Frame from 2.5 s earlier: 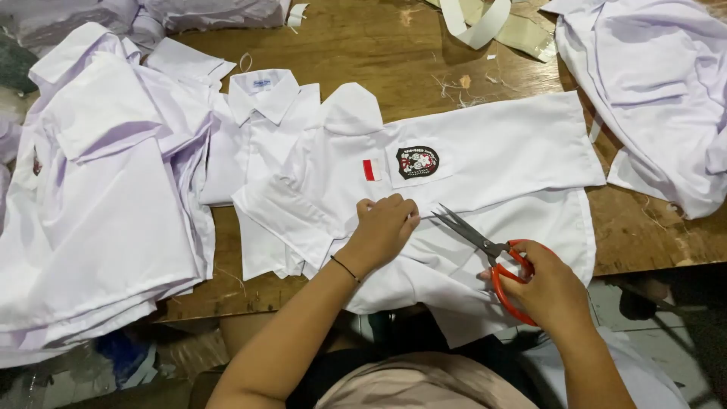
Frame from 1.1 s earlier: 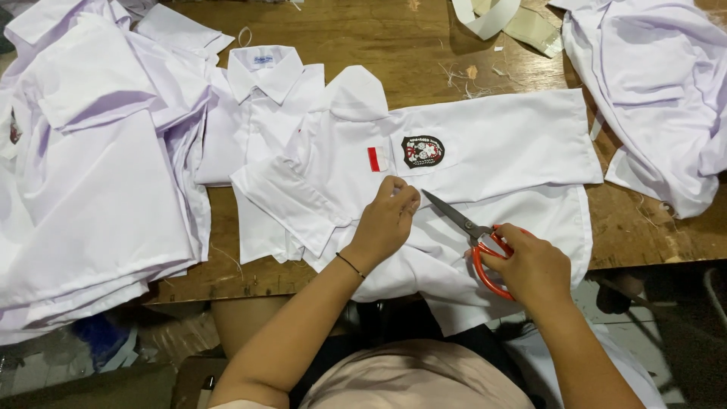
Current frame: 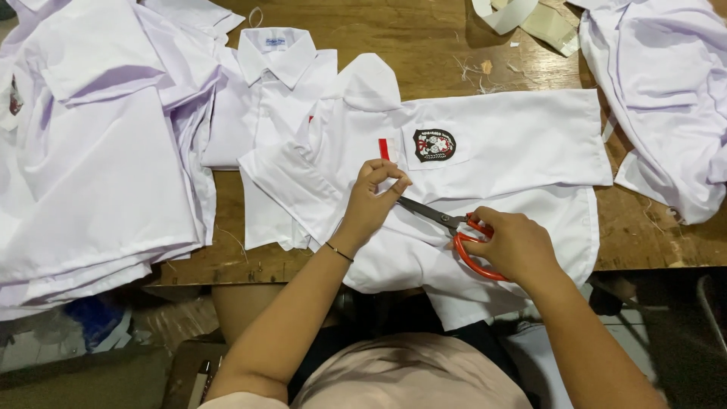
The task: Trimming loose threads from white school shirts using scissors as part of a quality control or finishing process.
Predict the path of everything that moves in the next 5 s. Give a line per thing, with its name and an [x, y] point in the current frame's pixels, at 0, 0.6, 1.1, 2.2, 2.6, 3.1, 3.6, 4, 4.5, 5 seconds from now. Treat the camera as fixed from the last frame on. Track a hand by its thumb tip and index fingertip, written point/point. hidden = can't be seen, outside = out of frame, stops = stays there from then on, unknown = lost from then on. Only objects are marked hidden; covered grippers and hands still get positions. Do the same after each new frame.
red-handled scissors: [452, 223] [454, 226] [453, 229] [548, 223] [582, 225] [606, 189] [644, 166] [670, 189] [650, 225] [593, 206]
white school shirt with badge: [432, 191] [431, 192] [431, 192] [451, 194] [445, 197] [448, 194] [442, 196] [439, 199] stops
left hand: [407, 179]/[406, 181] [407, 179]/[404, 183] [404, 177]/[403, 180] [394, 244]/[395, 232] [464, 201]/[479, 188] [459, 178]/[462, 179] [450, 163]/[444, 182] [449, 202]/[447, 200] [455, 227]/[466, 214] [462, 229]/[468, 231]
right hand: [463, 248]/[474, 225] [465, 250]/[471, 232] [462, 253]/[470, 234] [537, 249]/[549, 235] [570, 238]/[569, 238] [588, 178]/[593, 190] [587, 149]/[605, 157] [598, 175]/[627, 183] [613, 216]/[594, 202] [580, 199]/[580, 204]

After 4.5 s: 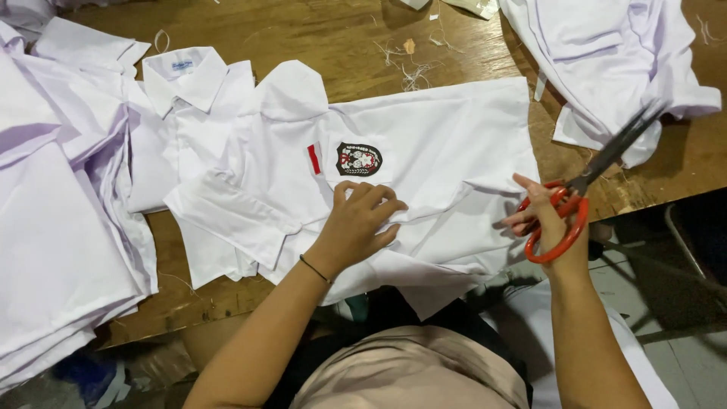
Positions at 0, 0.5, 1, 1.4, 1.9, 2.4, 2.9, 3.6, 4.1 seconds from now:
red-handled scissors: [577, 186] [521, 177] [544, 189] [548, 194] [551, 200] [556, 207] [564, 207] [558, 196] [541, 178]
left hand: [395, 224]/[402, 209] [404, 223]/[410, 225] [398, 216]/[407, 214] [404, 215]/[407, 221] [408, 213]/[409, 221] [375, 203]/[393, 224] [392, 202]/[409, 211] [414, 220]/[413, 214] [408, 203]/[416, 210]
right hand: [539, 185]/[525, 171] [506, 173]/[512, 176] [521, 186]/[531, 194] [531, 196]/[532, 194] [532, 198]/[535, 183] [533, 207]/[537, 196] [539, 208]/[507, 210] [535, 197]/[551, 173] [523, 178]/[536, 155]

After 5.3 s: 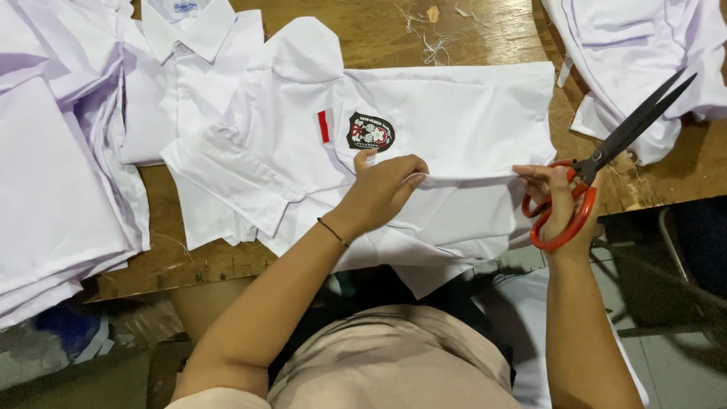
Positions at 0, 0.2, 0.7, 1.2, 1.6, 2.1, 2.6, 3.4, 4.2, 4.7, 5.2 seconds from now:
red-handled scissors: [586, 169] [576, 157] [562, 145] [569, 145] [588, 191] [594, 210] [596, 206] [590, 210] [399, 160] [340, 182] [351, 192]
white school shirt with badge: [377, 174] [380, 176] [378, 175] [379, 177] [378, 172] [380, 174] [380, 175] [376, 178] [358, 182] [344, 189] [351, 188]
left hand: [417, 173]/[421, 180] [414, 164]/[424, 154] [411, 180]/[423, 160] [405, 160]/[419, 151] [401, 191]/[425, 194] [408, 202]/[420, 193] [425, 205]/[429, 207] [408, 189]/[412, 159] [197, 186]/[150, 168] [286, 222]/[272, 222] [280, 222]/[267, 227]
right hand: [565, 166]/[589, 140] [561, 150]/[568, 129] [546, 137]/[551, 134] [551, 141]/[555, 139] [567, 190]/[563, 185] [575, 205]/[573, 199] [575, 199]/[576, 197] [568, 204]/[575, 215] [382, 183]/[402, 173] [312, 217]/[336, 201] [318, 229]/[341, 205]

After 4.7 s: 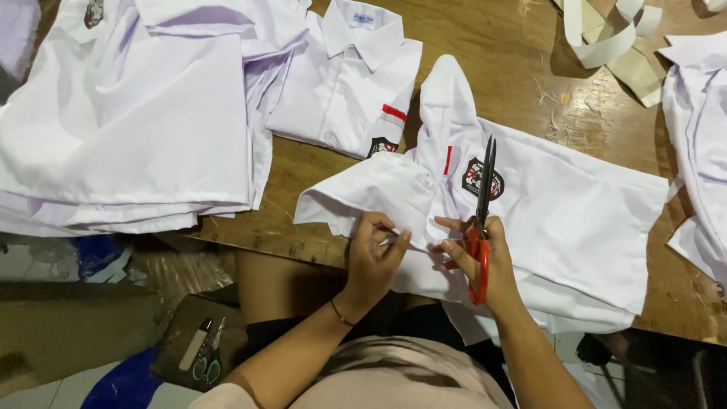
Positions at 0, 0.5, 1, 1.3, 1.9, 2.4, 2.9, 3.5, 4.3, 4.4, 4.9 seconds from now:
red-handled scissors: [480, 218] [480, 229] [493, 226] [496, 226] [490, 224] [449, 202] [453, 211] [442, 193] [478, 201] [476, 200] [486, 199]
left hand: [405, 234]/[390, 229] [398, 232]/[381, 231] [335, 195]/[321, 191] [319, 173]/[310, 173] [366, 207]/[355, 138] [400, 256]/[357, 194] [404, 217]/[384, 193] [400, 226]/[388, 201] [413, 219]/[369, 184] [428, 218]/[385, 192] [415, 199]/[405, 224]
right hand: [443, 240]/[466, 233] [435, 251]/[465, 237] [458, 238]/[478, 229] [463, 240]/[483, 234] [451, 241]/[477, 232] [419, 217]/[448, 206] [415, 222]/[450, 213] [409, 220]/[438, 204] [453, 217]/[473, 212] [449, 218]/[472, 211] [465, 211]/[488, 206]

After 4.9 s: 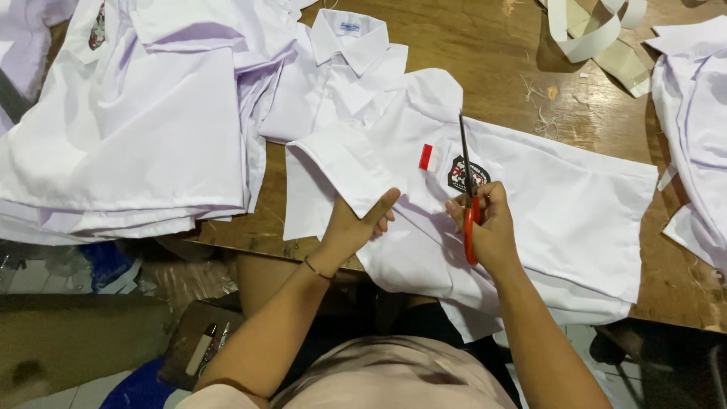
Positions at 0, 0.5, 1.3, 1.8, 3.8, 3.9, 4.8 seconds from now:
red-handled scissors: [469, 191] [447, 205] [424, 263] [436, 237] [699, 264] [696, 262] [658, 243]
white school shirt with badge: [466, 214] [461, 214] [460, 224] [471, 231] [466, 222] [471, 226] [460, 225]
left hand: [396, 192]/[390, 217] [341, 247]/[352, 207] [342, 215]/[346, 208] [391, 181]/[380, 172] [317, 167]/[320, 164] [314, 176]/[315, 175] [409, 225]/[410, 206]
right hand: [449, 203]/[472, 198] [427, 217]/[451, 210] [380, 279]/[423, 257] [397, 230]/[437, 221] [677, 278]/[675, 276] unknown

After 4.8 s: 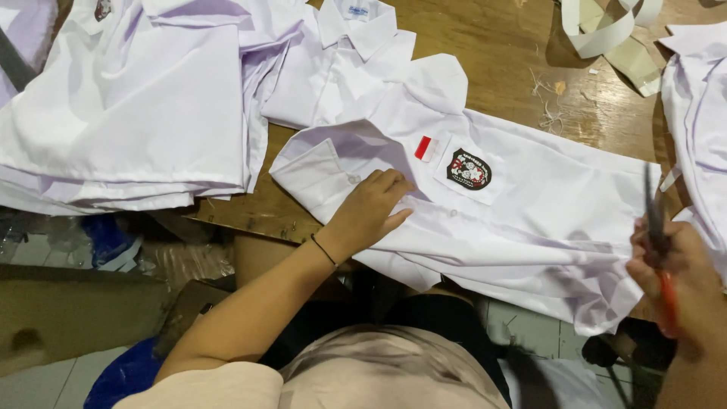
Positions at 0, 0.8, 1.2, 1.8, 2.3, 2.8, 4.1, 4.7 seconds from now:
red-handled scissors: [658, 241] [470, 237] [463, 226] [463, 222] [462, 222] [538, 234] [512, 241] [508, 241]
left hand: [409, 210]/[411, 191] [402, 191]/[401, 188] [403, 191]/[400, 187] [401, 187]/[399, 184] [401, 186]/[400, 184] [437, 215]/[430, 211] [461, 181]/[458, 183] [462, 180]/[459, 181]
right hand: [626, 261]/[641, 240] [462, 259]/[488, 238] [473, 251]/[487, 231] [471, 245]/[486, 225] [472, 245]/[482, 224] [514, 248]/[544, 249] [512, 266]/[530, 248] [514, 266]/[528, 250]

